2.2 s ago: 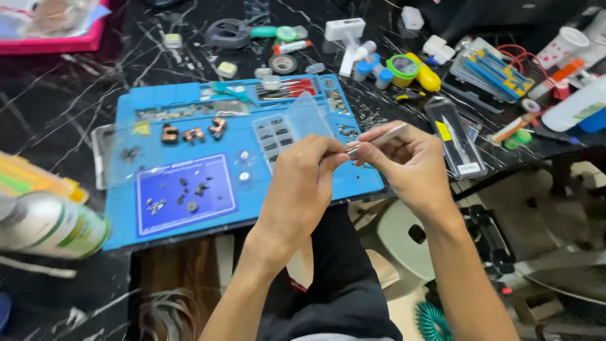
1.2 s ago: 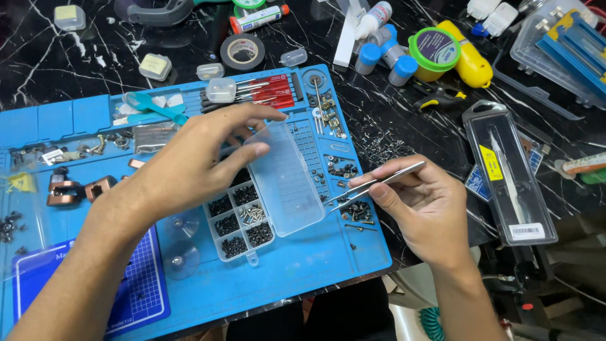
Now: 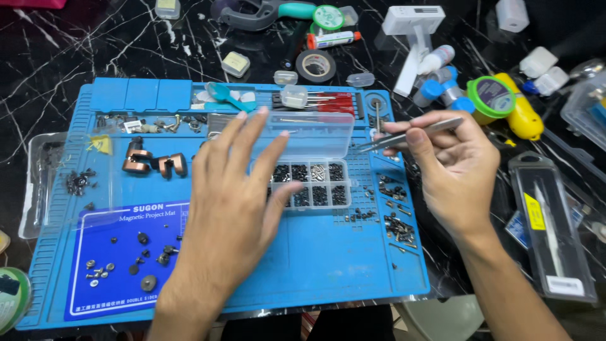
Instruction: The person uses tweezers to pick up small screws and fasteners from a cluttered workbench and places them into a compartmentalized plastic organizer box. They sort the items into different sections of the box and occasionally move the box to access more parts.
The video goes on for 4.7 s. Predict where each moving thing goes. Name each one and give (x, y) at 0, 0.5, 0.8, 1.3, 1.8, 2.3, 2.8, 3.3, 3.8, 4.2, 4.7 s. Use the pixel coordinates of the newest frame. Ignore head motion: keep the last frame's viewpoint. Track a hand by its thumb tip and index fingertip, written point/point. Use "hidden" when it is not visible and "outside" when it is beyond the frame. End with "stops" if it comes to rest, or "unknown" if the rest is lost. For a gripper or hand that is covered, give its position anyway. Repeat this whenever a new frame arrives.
curved metal tweezers: (409, 135) (358, 144) (358, 152) (355, 154) (356, 156) (362, 146) (474, 188) (513, 209) (524, 216) (500, 213) (495, 205)
left hand: (301, 184)/(285, 135) (311, 213)/(268, 139) (312, 212)/(267, 146) (312, 209)/(269, 154) (314, 214)/(271, 160) (309, 220)/(272, 162) (360, 233)/(346, 188) (409, 237)/(404, 217) (412, 223)/(399, 225) stops
right hand: (410, 129)/(416, 126) (352, 145)/(356, 137) (347, 158)/(352, 150) (344, 158)/(349, 151) (342, 164)/(349, 153) (363, 145)/(371, 139) (489, 181)/(495, 181) (529, 207)/(545, 203) (537, 217)/(531, 216) (494, 213)/(515, 211) (489, 203)/(503, 202)

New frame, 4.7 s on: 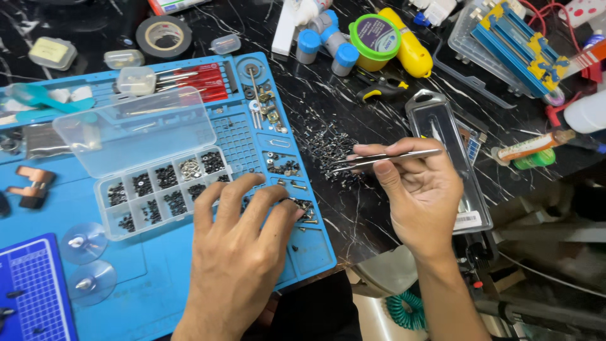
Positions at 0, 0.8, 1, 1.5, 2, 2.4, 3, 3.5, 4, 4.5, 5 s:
curved metal tweezers: (383, 160) (383, 160) (382, 161) (373, 162) (370, 161) (322, 128) (230, 100) (235, 98) (236, 109) (243, 103) (289, 134)
left hand: (299, 203)/(287, 210) (280, 214)/(278, 201) (284, 214)/(280, 198) (289, 201)/(291, 192) (296, 208)/(297, 200) (222, 195)/(199, 172) (198, 202)/(184, 209) (199, 204)/(183, 212) (199, 205)/(182, 210) (201, 207)/(165, 186) (156, 217)/(134, 202)
right hand: (377, 160)/(391, 155) (375, 162)/(391, 155) (376, 163)/(392, 155) (366, 163)/(382, 157) (366, 162)/(381, 155) (310, 131)/(319, 117) (218, 105)/(225, 93) (226, 99)/(229, 92) (225, 114)/(223, 102) (230, 106)/(230, 101) (289, 131)/(296, 122)

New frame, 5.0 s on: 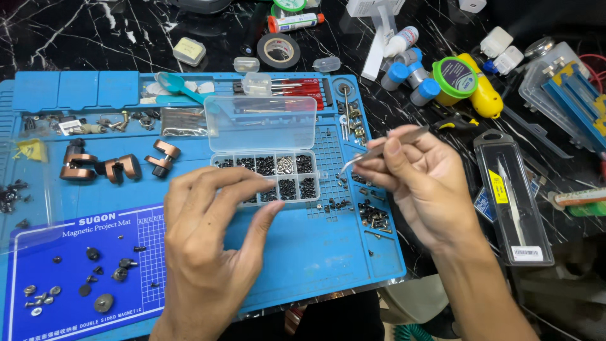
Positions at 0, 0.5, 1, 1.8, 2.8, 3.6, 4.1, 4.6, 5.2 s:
curved metal tweezers: (383, 148) (376, 171) (359, 146) (351, 135) (354, 139) (365, 155) (363, 158) (341, 171) (435, 157)
left hand: (282, 200)/(270, 184) (235, 183)/(251, 163) (231, 191)/(224, 139) (246, 198)/(205, 144) (260, 215)/(210, 153) (258, 212)/(212, 152) stops
right hand: (387, 145)/(389, 139) (386, 164)/(382, 164) (365, 144)/(367, 138) (354, 132)/(358, 128) (356, 137)/(361, 133) (375, 143)/(371, 142) (365, 154)/(370, 147) (326, 171)/(335, 165) (431, 155)/(440, 149)

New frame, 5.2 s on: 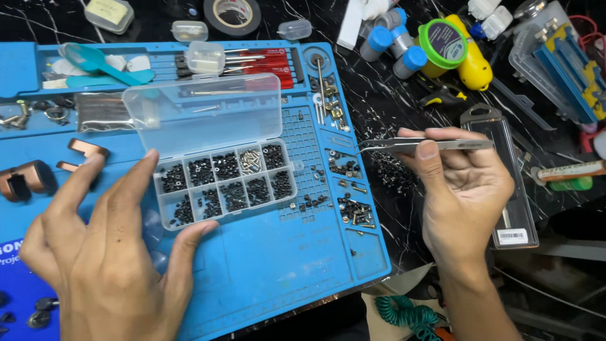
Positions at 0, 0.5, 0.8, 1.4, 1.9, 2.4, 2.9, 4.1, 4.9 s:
curved metal tweezers: (426, 145) (451, 174) (471, 175) (463, 177) (432, 185) (441, 179) (431, 215) (411, 208) (413, 201)
left hand: (217, 221)/(151, 158) (335, 211)/(326, 187) (332, 189)/(324, 198) (337, 182)/(341, 191) (337, 183)/(345, 185) (303, 175)/(293, 153) (213, 179)/(180, 128) (145, 159)/(159, 123) (151, 166)/(161, 127)
right hand: (422, 143)/(431, 135) (442, 171)/(455, 170) (461, 171)/(473, 170) (450, 176)/(464, 173) (420, 186)/(430, 181) (431, 179)/(443, 177) (416, 218)/(428, 210) (397, 210)/(404, 205) (402, 204)/(411, 197)

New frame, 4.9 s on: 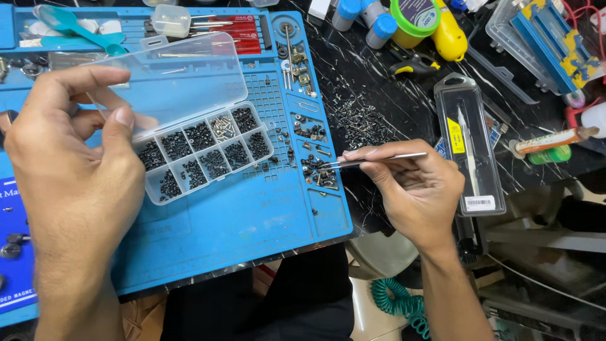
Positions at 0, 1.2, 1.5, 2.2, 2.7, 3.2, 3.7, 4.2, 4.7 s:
curved metal tweezers: (372, 160) (372, 162) (370, 163) (382, 157) (363, 185) (355, 217) (354, 241) (325, 173) (326, 171)
clear plastic compartment organizer box with hinged lid: (192, 125) (213, 176) (218, 175) (217, 171) (217, 171) (217, 171) (217, 171) (217, 171) (208, 169)
tiny silver screw: hidden hidden hidden (331, 176) (284, 200) (262, 213) (256, 215) (186, 184) (172, 203)
left hand: (115, 118)/(122, 80) (137, 154)/(151, 124) (148, 153)/(163, 123) (168, 149)/(164, 121) (272, 217)/(262, 193) (261, 213)/(258, 200) (253, 215)/(247, 204) (179, 182)/(180, 177) (173, 200)/(162, 197)
right hand: (362, 163)/(370, 156) (360, 165)/(367, 160) (358, 163)/(366, 161) (385, 154)/(390, 152) (361, 190)/(379, 181) (357, 225)/(383, 217) (401, 289)/(382, 259) (310, 169)/(321, 169) (311, 170)/(324, 167)

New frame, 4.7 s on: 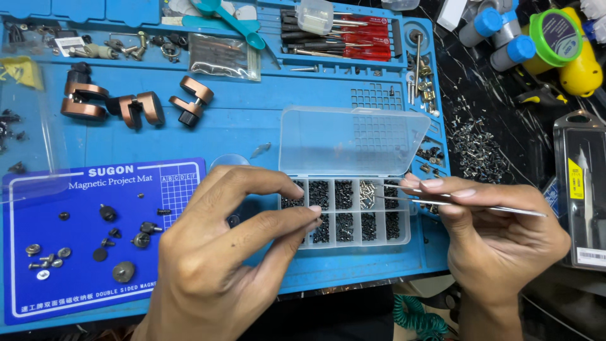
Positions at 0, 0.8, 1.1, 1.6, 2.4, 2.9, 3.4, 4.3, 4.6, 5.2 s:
curved metal tweezers: (462, 203) (455, 206) (462, 210) (466, 209) (461, 206) (464, 206) (464, 196) (470, 243) (469, 230) (465, 204)
tiny silver screw: (319, 219) (349, 227) (351, 226) (354, 224) (355, 227) (351, 224) (359, 231) (377, 236) (384, 230) (361, 212)
left hand: (317, 214)/(312, 212) (344, 221)/(348, 219) (353, 221)/(360, 219) (353, 215)/(355, 215) (354, 222)/(347, 222) (347, 220)/(346, 220) (356, 234)/(350, 226) (375, 233)/(372, 233) (381, 225)/(377, 228) (356, 211)/(355, 206)
right hand: (445, 198)/(456, 197) (451, 205)/(456, 200) (448, 209)/(459, 206) (450, 210)/(462, 207) (451, 207)/(459, 202) (448, 208)/(460, 203) (451, 198)/(462, 190) (465, 241)/(473, 244) (460, 229)/(476, 229) (493, 210)/(500, 195)

